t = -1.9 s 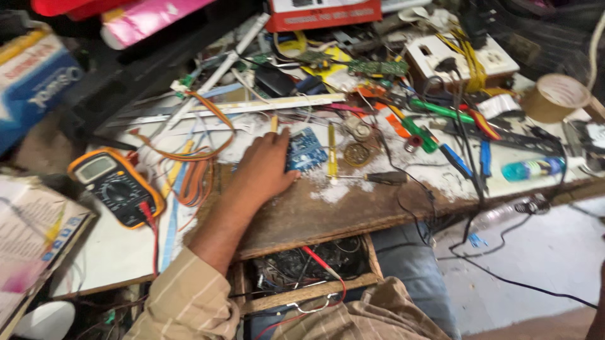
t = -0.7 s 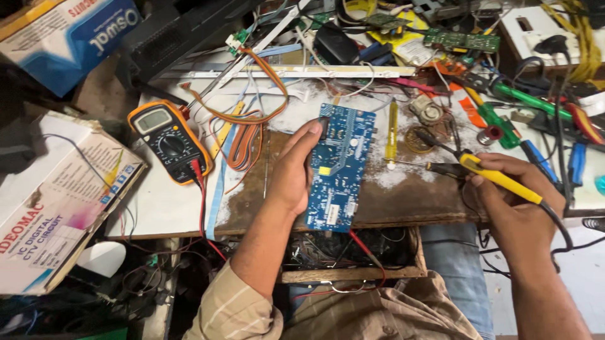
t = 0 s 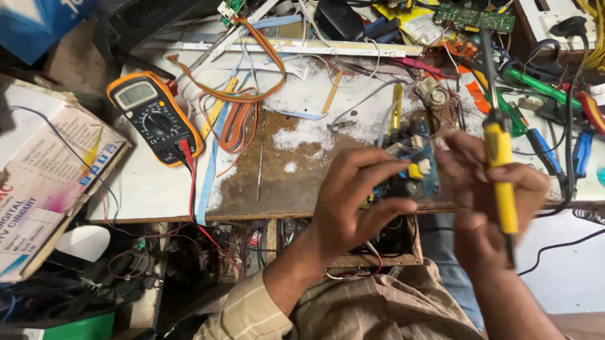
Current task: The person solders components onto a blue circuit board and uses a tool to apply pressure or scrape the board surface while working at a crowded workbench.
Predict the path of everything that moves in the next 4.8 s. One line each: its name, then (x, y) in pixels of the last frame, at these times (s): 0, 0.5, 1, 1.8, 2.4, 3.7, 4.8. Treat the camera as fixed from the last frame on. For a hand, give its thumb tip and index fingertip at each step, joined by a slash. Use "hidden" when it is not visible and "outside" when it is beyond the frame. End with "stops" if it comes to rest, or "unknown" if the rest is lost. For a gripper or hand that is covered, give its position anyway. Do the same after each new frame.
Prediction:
blue circuit board: (408, 172) (400, 181) (412, 188) (393, 288) (371, 284) (377, 274) (376, 273)
yellow soldering iron: (498, 151) (457, 137) (459, 140) (440, 182) (484, 241) (432, 282) (426, 281)
left hand: (413, 211)/(399, 165) (385, 196)/(390, 179) (386, 195)/(409, 181) (378, 259)/(384, 221) (354, 251)/(351, 222) (366, 248)/(364, 205) (368, 249)/(364, 206)
right hand: (483, 189)/(504, 165) (425, 213)/(466, 161) (421, 221)/(466, 166) (394, 228)/(431, 193) (487, 259)/(497, 242) (458, 286)/(439, 279) (458, 280)/(429, 278)

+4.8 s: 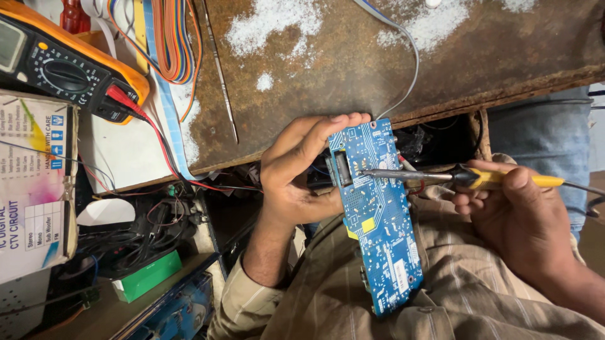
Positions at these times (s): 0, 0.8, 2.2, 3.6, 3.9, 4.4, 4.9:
right hand: (524, 174)/(480, 172) (530, 169)/(486, 173) (523, 165)/(481, 171) (529, 166)/(474, 169) (535, 165)/(481, 170) (531, 164)/(481, 170) (529, 165)/(477, 166)

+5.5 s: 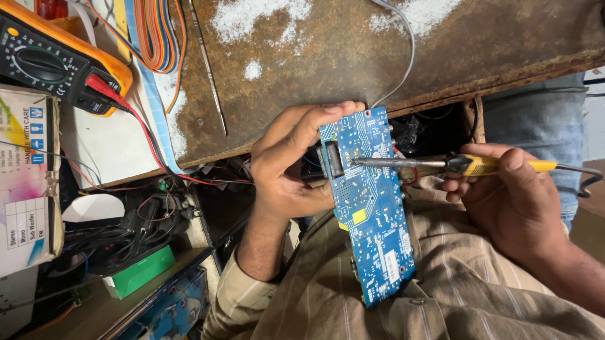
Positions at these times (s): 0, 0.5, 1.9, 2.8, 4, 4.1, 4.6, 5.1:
blue circuit board: (368, 206) (366, 205) (359, 215) stops
yellow soldering iron: (465, 165) (470, 165) (470, 165) (470, 163) (475, 163) (472, 164) (470, 162) (479, 163)
left hand: (367, 169)/(341, 110) (366, 167)/(338, 108) (345, 171)/(330, 114) (344, 170)/(326, 114) stops
right hand: (520, 156)/(473, 157) (526, 155)/(480, 158) (524, 156)/(476, 157) (524, 156)/(476, 155) (531, 154)/(482, 155) (527, 157)/(479, 155) (525, 156)/(478, 155) (534, 157)/(487, 156)

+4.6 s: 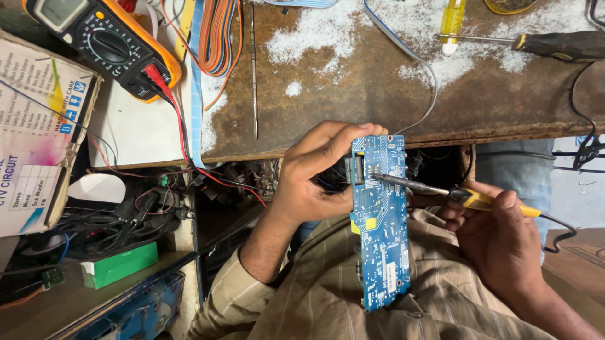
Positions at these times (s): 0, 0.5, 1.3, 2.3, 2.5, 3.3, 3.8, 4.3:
right hand: (514, 198)/(474, 192) (521, 200)/(481, 194) (516, 199)/(475, 192) (517, 198)/(474, 190) (520, 199)/(479, 191) (515, 202)/(475, 193) (514, 200)/(473, 193) (531, 200)/(473, 194)

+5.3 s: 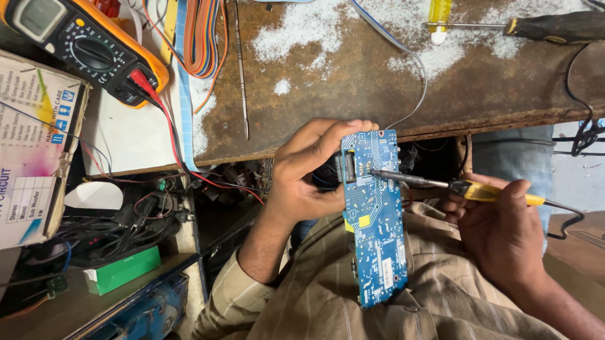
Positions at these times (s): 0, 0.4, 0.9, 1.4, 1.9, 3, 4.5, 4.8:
blue circuit board: (374, 217) (381, 224) (391, 213) (385, 215) (382, 215) (380, 224) (383, 234) (380, 234)
yellow soldering iron: (468, 190) (478, 192) outside outside outside outside outside outside
small red spool of solder wire: hidden outside outside outside hidden (528, 84) (520, 64) (520, 64)
left hand: (369, 180)/(361, 121) (370, 183)/(363, 125) (370, 175)/(368, 112) (365, 177)/(371, 112) (362, 179)/(367, 112) (362, 182)/(365, 115) (355, 189)/(368, 123) (348, 190)/(365, 124)
right hand: (528, 186)/(474, 181) (540, 190)/(488, 180) outside outside outside (537, 105)/(591, 67) outside outside

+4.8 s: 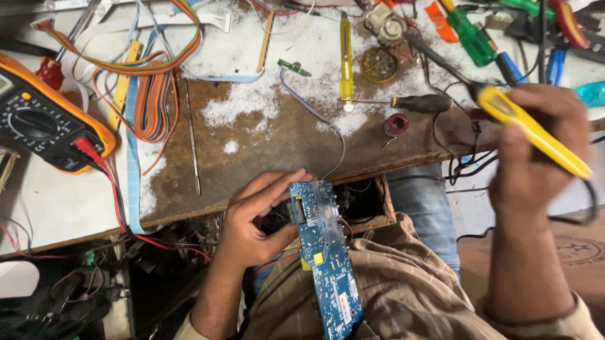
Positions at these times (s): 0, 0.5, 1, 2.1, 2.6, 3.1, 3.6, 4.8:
blue circuit board: (325, 258) (328, 256) (328, 258) (318, 249) stops
yellow soldering iron: (501, 106) (495, 176) (489, 173) (411, 222) (410, 219) (407, 220) (407, 220) (401, 220)
left hand: (295, 226)/(302, 170) (292, 220)/(304, 169) (300, 224)/(303, 171) (309, 221)/(292, 173) (312, 223)/(281, 180) (310, 219)/(295, 172) (311, 219)/(292, 172) (309, 221)/(300, 175)
right hand: (515, 117)/(514, 104) (525, 188)/(515, 179) (521, 182)/(508, 176) (441, 227)/(436, 232) (442, 224)/(437, 228) (439, 222)/(434, 226) (440, 222)/(435, 226) (433, 222)/(428, 225)

